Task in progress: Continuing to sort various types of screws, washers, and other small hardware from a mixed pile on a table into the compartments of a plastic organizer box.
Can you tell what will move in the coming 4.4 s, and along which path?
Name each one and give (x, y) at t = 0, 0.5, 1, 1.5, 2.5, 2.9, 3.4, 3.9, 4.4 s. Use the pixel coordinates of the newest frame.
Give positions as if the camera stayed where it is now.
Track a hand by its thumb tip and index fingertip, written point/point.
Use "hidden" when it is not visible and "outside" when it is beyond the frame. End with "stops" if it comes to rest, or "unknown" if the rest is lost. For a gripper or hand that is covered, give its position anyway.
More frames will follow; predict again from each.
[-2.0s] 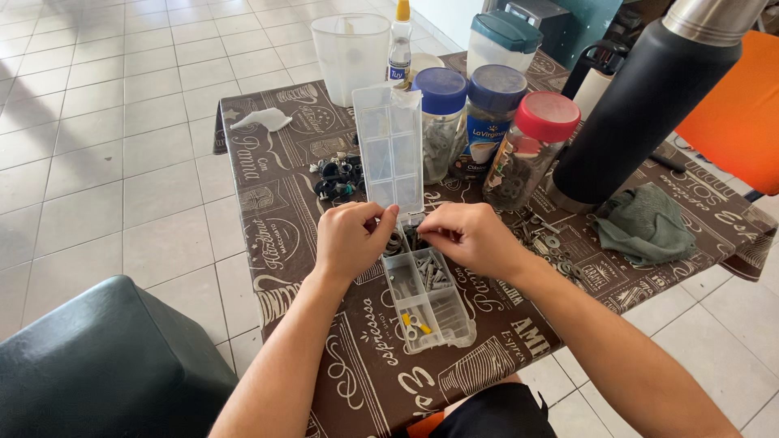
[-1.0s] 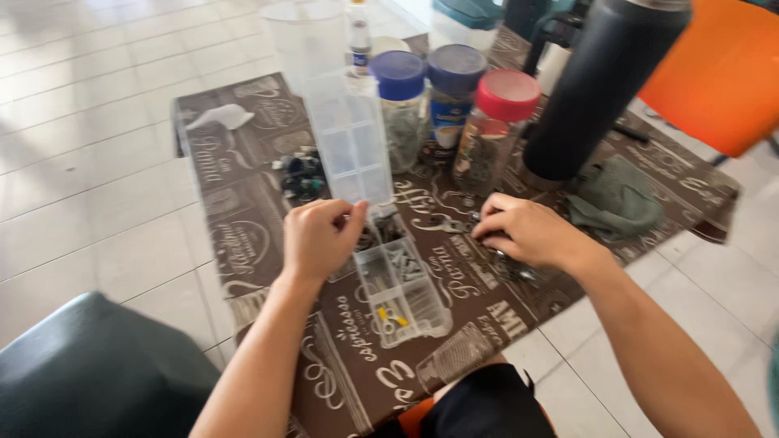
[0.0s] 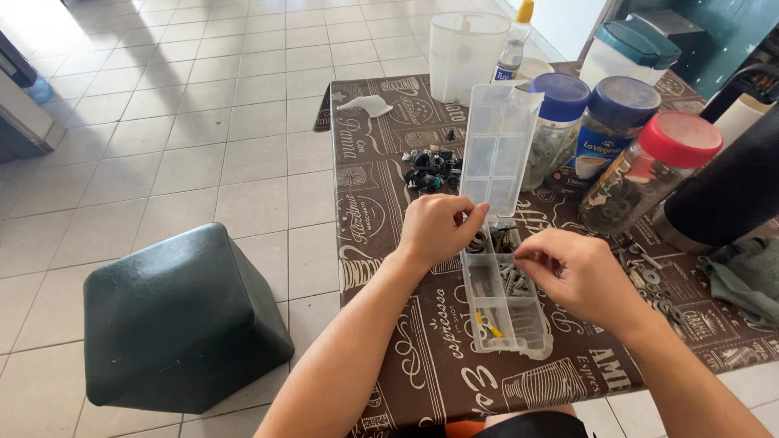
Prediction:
small dark screw: (514, 259) (507, 247) (487, 218) hidden hidden hidden hidden hidden hidden
thin metal screw: hidden hidden hidden hidden (551, 238) (482, 217) hidden hidden hidden
left hand: (484, 205)/(462, 230) (478, 204)/(469, 215) (477, 203)/(468, 216) (484, 209)/(472, 222) (489, 209)/(461, 237) (477, 197)/(455, 228) (476, 203)/(453, 227) (477, 211)/(463, 229) (477, 213)/(466, 229)
right hand: (519, 264)/(518, 261) (513, 249)/(508, 251) (494, 218)/(488, 219) (590, 217)/(587, 217) (567, 244)/(562, 240) (490, 220)/(486, 218) (577, 221)/(574, 217) (619, 280)/(603, 277) (615, 288)/(614, 280)

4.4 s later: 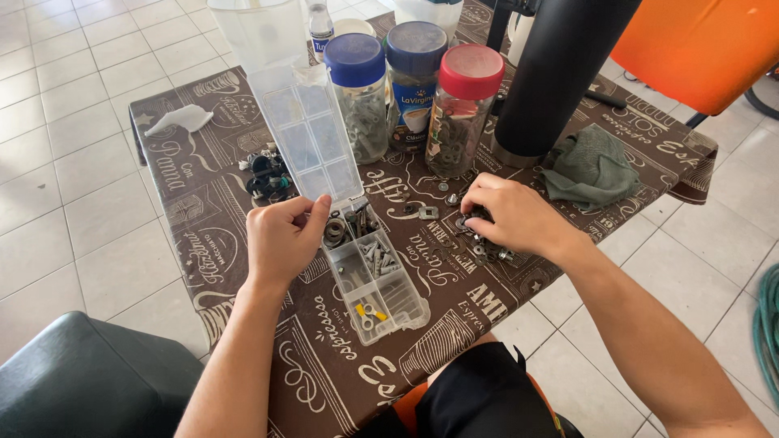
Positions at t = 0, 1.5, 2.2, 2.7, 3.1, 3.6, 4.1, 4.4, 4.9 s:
silver bolt with wide head: hidden hidden hidden hidden (437, 209) (427, 210) (376, 224) (362, 225) hidden
right hand: (470, 223)/(468, 215) (440, 218)/(429, 219) (438, 215)/(428, 207) (451, 204)/(445, 199) (435, 208)/(436, 204) (430, 210)/(426, 205) (382, 225)/(379, 215) (371, 230)/(362, 226) (483, 219)/(477, 216)

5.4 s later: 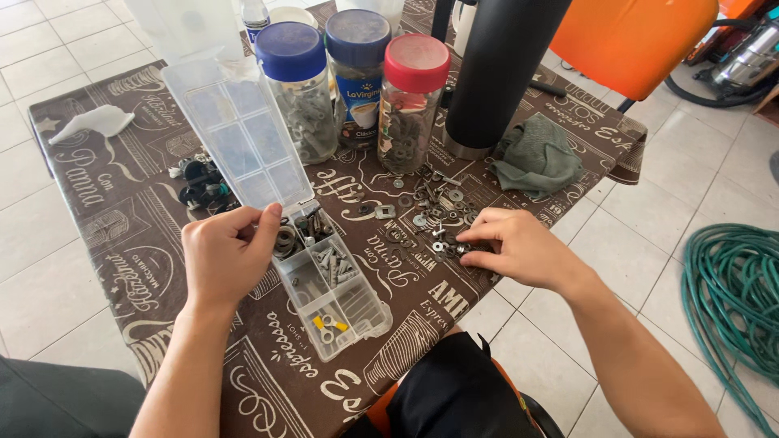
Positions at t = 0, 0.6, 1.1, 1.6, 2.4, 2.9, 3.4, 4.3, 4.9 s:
short silver bolt: (461, 249) (392, 242) hidden hidden hidden hidden hidden hidden hidden
silver hex bolt: hidden hidden hidden hidden hidden (370, 213) (298, 207) hidden hidden
left hand: (272, 209)/(266, 237) (272, 209)/(269, 230) (271, 206)/(269, 230) (273, 207)/(270, 231) (274, 206)/(272, 227) (270, 204)/(269, 231) (272, 206)/(268, 226) (271, 208)/(265, 231) (250, 192)/(256, 223)
right hand: (464, 256)/(458, 245) (391, 250)/(387, 239) (330, 213)/(324, 212) (426, 220)/(419, 217) (429, 233)/(419, 231) (373, 225)/(368, 217) (316, 209)/(303, 204) (391, 238)/(384, 229) (311, 212)/(299, 207)

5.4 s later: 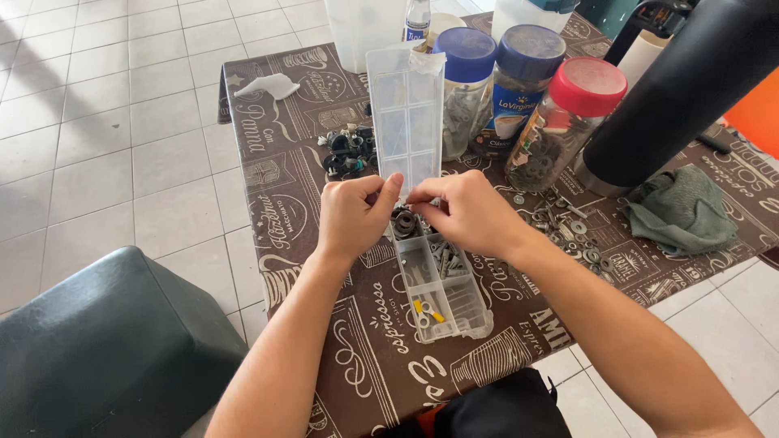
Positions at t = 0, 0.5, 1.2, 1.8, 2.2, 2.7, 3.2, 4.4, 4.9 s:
small metal nut: hidden hidden hidden hidden hidden hidden hidden (489, 254) (466, 246)
right hand: (418, 206)/(409, 206) (530, 245)/(519, 240) (549, 272)/(545, 271) (433, 224)/(427, 228) (462, 218)/(456, 220) (558, 275)/(548, 260) (557, 272)/(552, 275) (500, 254)/(493, 256) (475, 249)/(466, 247)

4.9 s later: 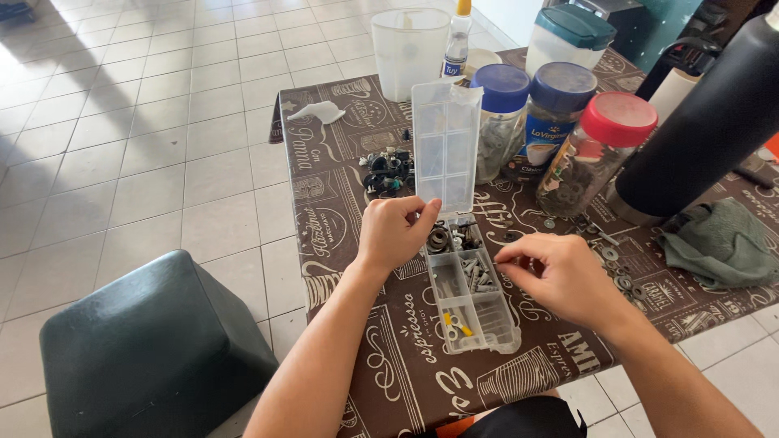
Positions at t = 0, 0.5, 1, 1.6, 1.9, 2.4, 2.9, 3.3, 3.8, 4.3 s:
small metal nut: (495, 264) (465, 253) (466, 238) hidden hidden hidden hidden hidden hidden hidden
tiny metal fastener: hidden hidden hidden hidden hidden hidden (501, 247) (482, 260) hidden hidden
right hand: (503, 267)/(495, 265) (471, 255)/(464, 257) (475, 243)/(469, 244) (609, 270)/(599, 266) (588, 267)/(582, 263) (568, 259)/(562, 258) (508, 252)/(501, 247) (483, 266)/(478, 257) (548, 252)/(541, 249) (549, 281)/(541, 279)

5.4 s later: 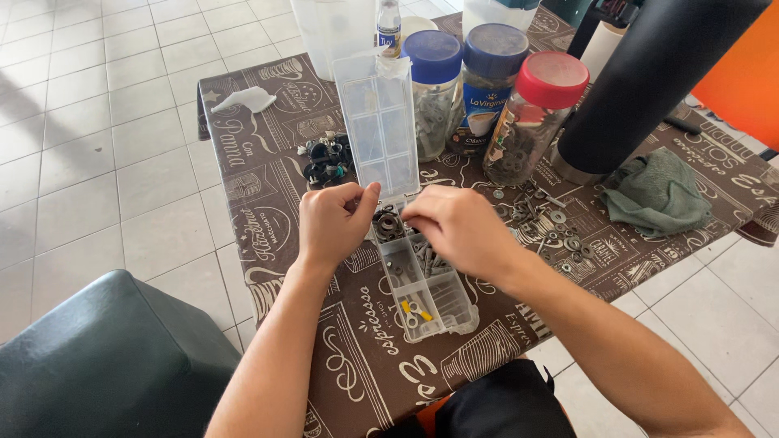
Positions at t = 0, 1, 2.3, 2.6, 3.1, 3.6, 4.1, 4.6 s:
left hand: (374, 188)/(368, 209) (378, 192)/(372, 215) (412, 215)/(401, 238) (424, 215)/(414, 234) (514, 221)/(504, 218) (545, 204)/(547, 201) (504, 236)/(504, 230) (411, 230)/(429, 231)
right hand: (410, 217)/(408, 223) (520, 272)/(517, 268) (585, 220)/(585, 217) (590, 223)/(589, 219) (598, 217)/(595, 216) (596, 214)/(591, 211) (594, 215)/(592, 213) (598, 216)/(594, 217)

